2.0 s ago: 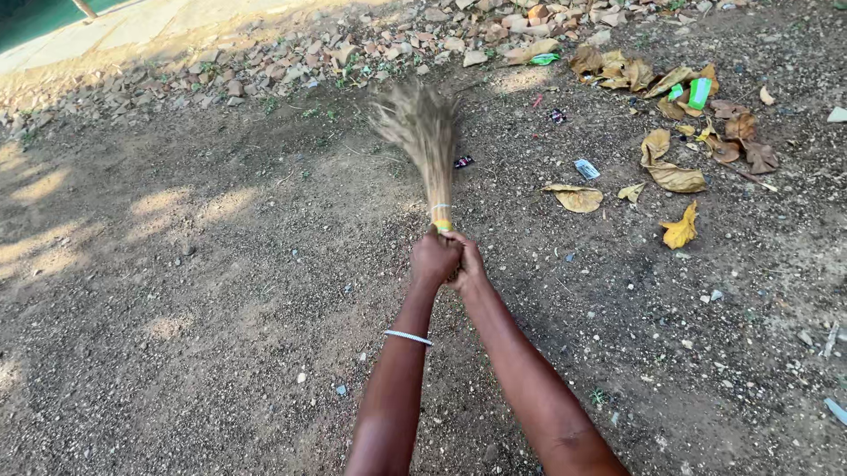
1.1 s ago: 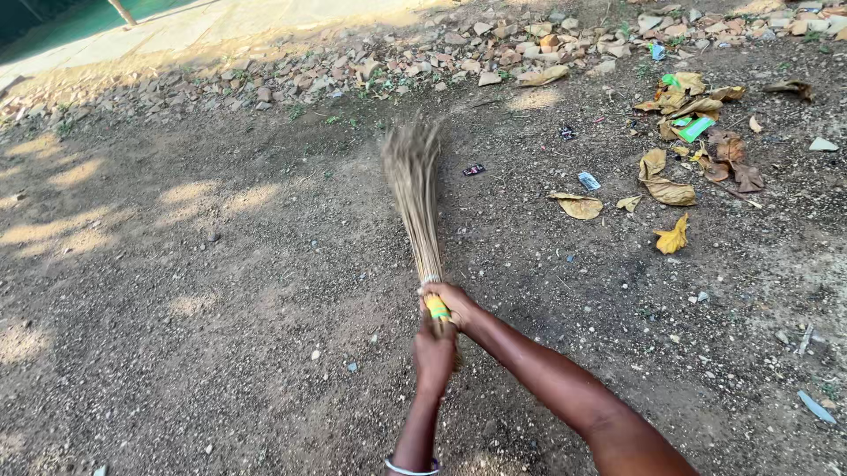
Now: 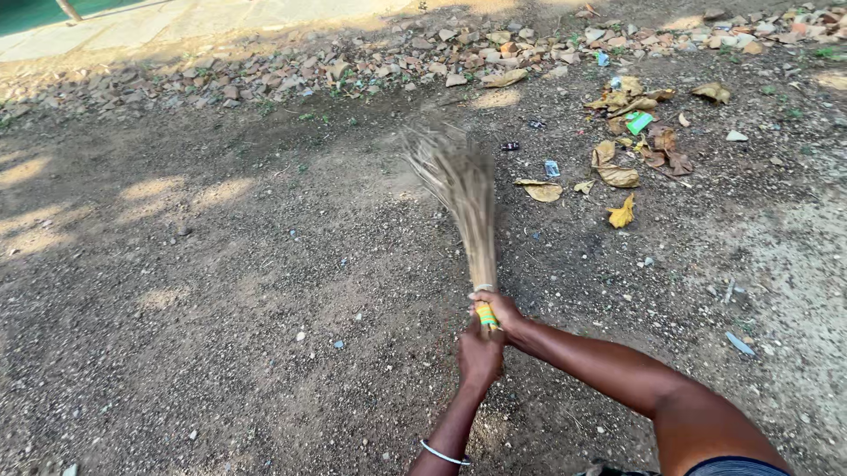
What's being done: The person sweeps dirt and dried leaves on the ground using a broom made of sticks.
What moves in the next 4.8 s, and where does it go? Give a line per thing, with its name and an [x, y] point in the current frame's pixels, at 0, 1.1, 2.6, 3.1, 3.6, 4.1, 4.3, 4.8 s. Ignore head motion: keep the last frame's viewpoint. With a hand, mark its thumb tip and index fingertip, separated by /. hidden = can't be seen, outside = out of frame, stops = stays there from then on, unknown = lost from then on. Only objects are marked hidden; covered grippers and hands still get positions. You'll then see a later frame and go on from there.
stick broom: [472, 227] [351, 201] [559, 190] [550, 217] [486, 173] [408, 178] [479, 169] [371, 170]
dark purple candy wrapper: [510, 145] [495, 119] hidden hidden hidden hidden hidden hidden
left hand: [496, 335]/[482, 320] [400, 274]/[378, 268] [490, 304]/[481, 271] [516, 300]/[504, 279] [452, 293]/[438, 265] [440, 250]/[428, 249] [466, 241]/[453, 224] [376, 291]/[350, 265]
right hand: [471, 295]/[470, 295] [376, 254]/[375, 258] [497, 254]/[499, 252] [512, 266]/[514, 265] [448, 245]/[451, 245] [425, 224]/[418, 230] [469, 207]/[463, 209] [365, 244]/[366, 243]

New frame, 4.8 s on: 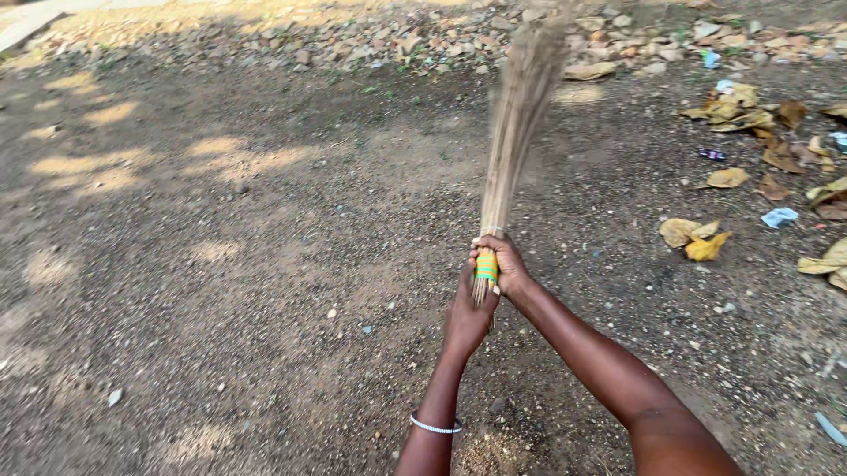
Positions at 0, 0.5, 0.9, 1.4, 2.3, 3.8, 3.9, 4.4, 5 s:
stick broom: [506, 165] [271, 255] [442, 205] [411, 174] [363, 216] [568, 159] [534, 160] [617, 210] [522, 159]
left hand: [496, 293]/[468, 260] [385, 326]/[339, 331] [460, 300]/[432, 275] [402, 322]/[350, 278] [380, 297]/[356, 277] [487, 262]/[479, 230] [483, 271]/[472, 240] [569, 287]/[557, 259] [558, 230]/[546, 231]
right hand: [477, 240]/[478, 239] [341, 312]/[341, 315] [436, 258]/[437, 256] [394, 250]/[394, 252] [367, 268]/[361, 273] [489, 219]/[501, 215] [479, 227]/[487, 224] [567, 254]/[567, 255] [534, 213]/[528, 215]

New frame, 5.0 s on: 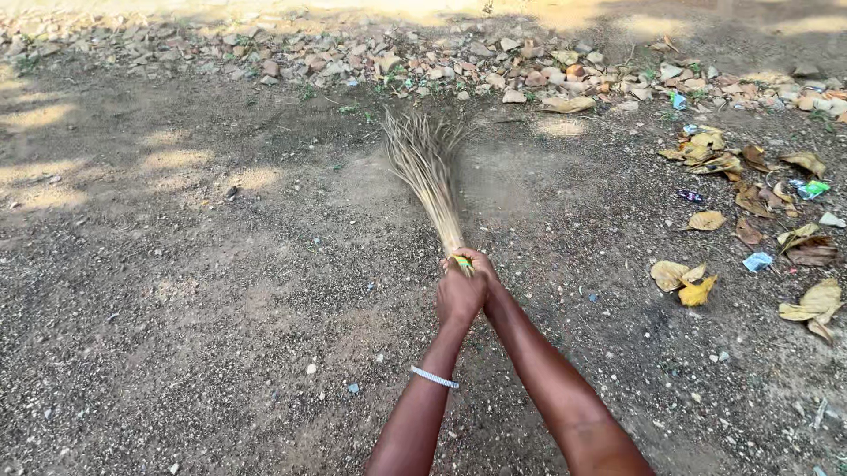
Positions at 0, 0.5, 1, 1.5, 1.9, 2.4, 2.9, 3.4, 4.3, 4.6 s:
stick broom: [435, 198] [627, 188] [756, 333] outside [818, 353] outside [836, 291] [589, 185] [601, 194] [443, 142]
pale blue wrapper: [757, 262] [757, 262] [757, 262] outside outside stops
left hand: [478, 276]/[467, 274] [601, 287]/[573, 266] outside/[813, 446] outside/[798, 423] outside/[813, 437] outside/[820, 383] outside/[794, 346] [564, 281]/[534, 260] [549, 265]/[535, 248] [424, 228]/[413, 220]
right hand: [453, 248]/[448, 250] [573, 255]/[579, 250] [738, 432]/[736, 429] [831, 413]/[829, 407] [814, 416]/[794, 424] [844, 369]/[828, 371] [801, 333]/[779, 335] [548, 248]/[552, 246] [538, 231]/[543, 238] [410, 201]/[421, 204]

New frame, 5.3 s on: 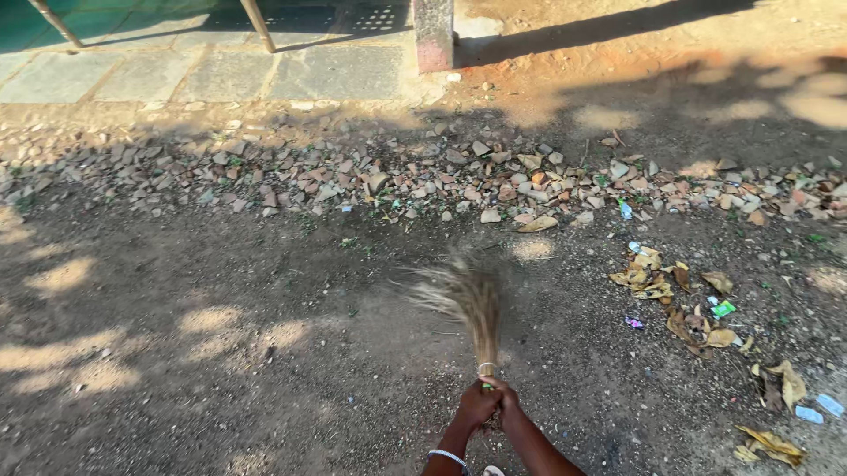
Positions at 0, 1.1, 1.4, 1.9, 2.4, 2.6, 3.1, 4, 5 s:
stick broom: [483, 331] [322, 297] [393, 272] [399, 233] [499, 264] [538, 264] [523, 271] [574, 295] [537, 252]
left hand: [501, 389]/[493, 381] [368, 346]/[350, 349] [386, 320]/[381, 310] [378, 305]/[373, 290] [472, 314]/[470, 302] [477, 311]/[479, 292] [521, 323]/[507, 312] [545, 342]/[543, 337] [501, 290]/[500, 281]
right hand: [481, 368]/[473, 376] [337, 340]/[342, 339] [375, 297]/[375, 302] [373, 280]/[378, 282] [470, 289]/[467, 293] [487, 288]/[491, 292] [510, 301]/[502, 306] [544, 316]/[538, 321] [501, 269]/[501, 273]

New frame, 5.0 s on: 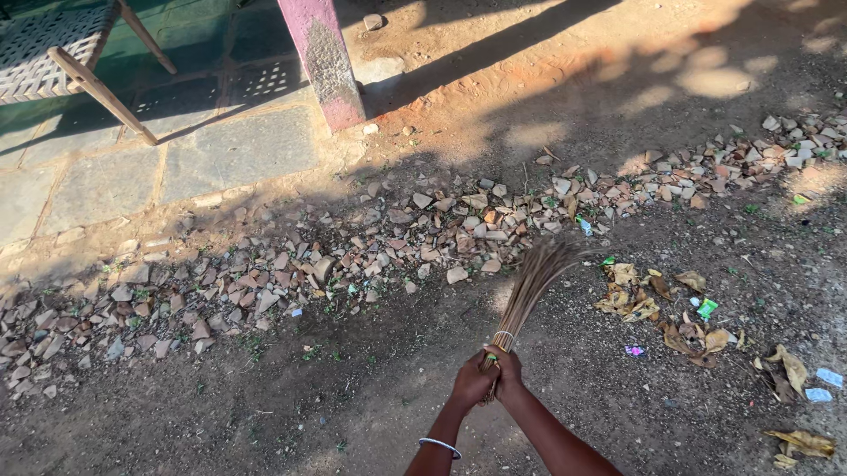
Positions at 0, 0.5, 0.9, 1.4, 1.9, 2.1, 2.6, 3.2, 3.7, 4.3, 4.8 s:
stick broom: [519, 311] [339, 297] [330, 334] [328, 311] [445, 295] [430, 276] [457, 294] [538, 320] [550, 330] [607, 322] [588, 381]
left hand: [495, 370]/[490, 354] [364, 359]/[349, 353] [348, 396]/[335, 389] [333, 377]/[326, 369] [403, 356]/[407, 339] [399, 352]/[400, 337] [418, 357]/[420, 341] [501, 372]/[502, 367] [556, 400]/[547, 390] [565, 384]/[563, 369] [590, 448]/[586, 443]
right hand: [487, 341]/[488, 344] [342, 350]/[348, 343] [321, 379]/[324, 378] [314, 361]/[320, 356] [405, 328]/[414, 328] [393, 325]/[402, 323] [416, 329]/[425, 328] [500, 348]/[500, 354] [537, 376]/[536, 381] [560, 361]/[565, 360] [572, 420]/[566, 422]

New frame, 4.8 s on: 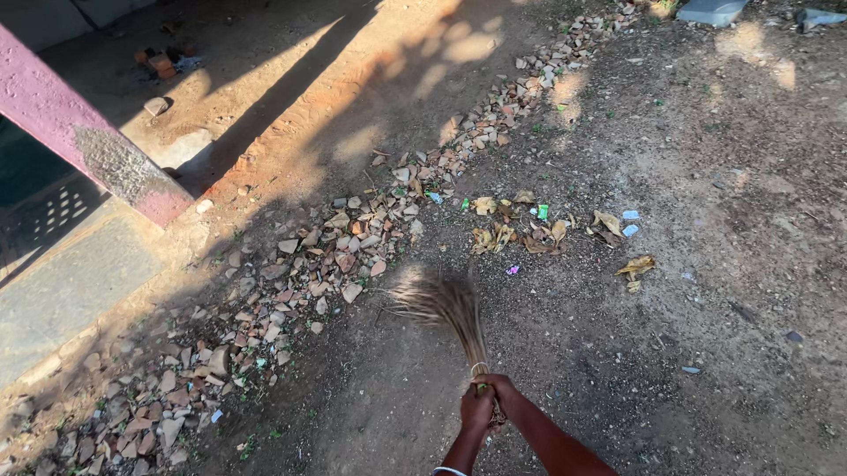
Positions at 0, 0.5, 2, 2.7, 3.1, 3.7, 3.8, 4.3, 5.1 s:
stick broom: [466, 333] [529, 288] [655, 309] [653, 346] [659, 314] [600, 303] [607, 295] [634, 359] outside
bright yellow leaf: [637, 266] [637, 266] [637, 266] [658, 267] [578, 190] stops
left hand: [491, 385]/[490, 383] [538, 376]/[518, 357] [644, 408]/[626, 390] [650, 403]/[638, 396] [656, 408]/[633, 383] [612, 391]/[589, 370] [619, 391]/[597, 367] [633, 420]/[607, 410] [798, 437]/[814, 466]
right hand: [470, 372]/[469, 377] [520, 355]/[523, 348] [635, 379]/[642, 371] [631, 390]/[629, 391] [638, 386]/[645, 379] [596, 364]/[594, 360] [601, 363]/[600, 357] [603, 397]/[599, 399] [787, 429]/[778, 434]

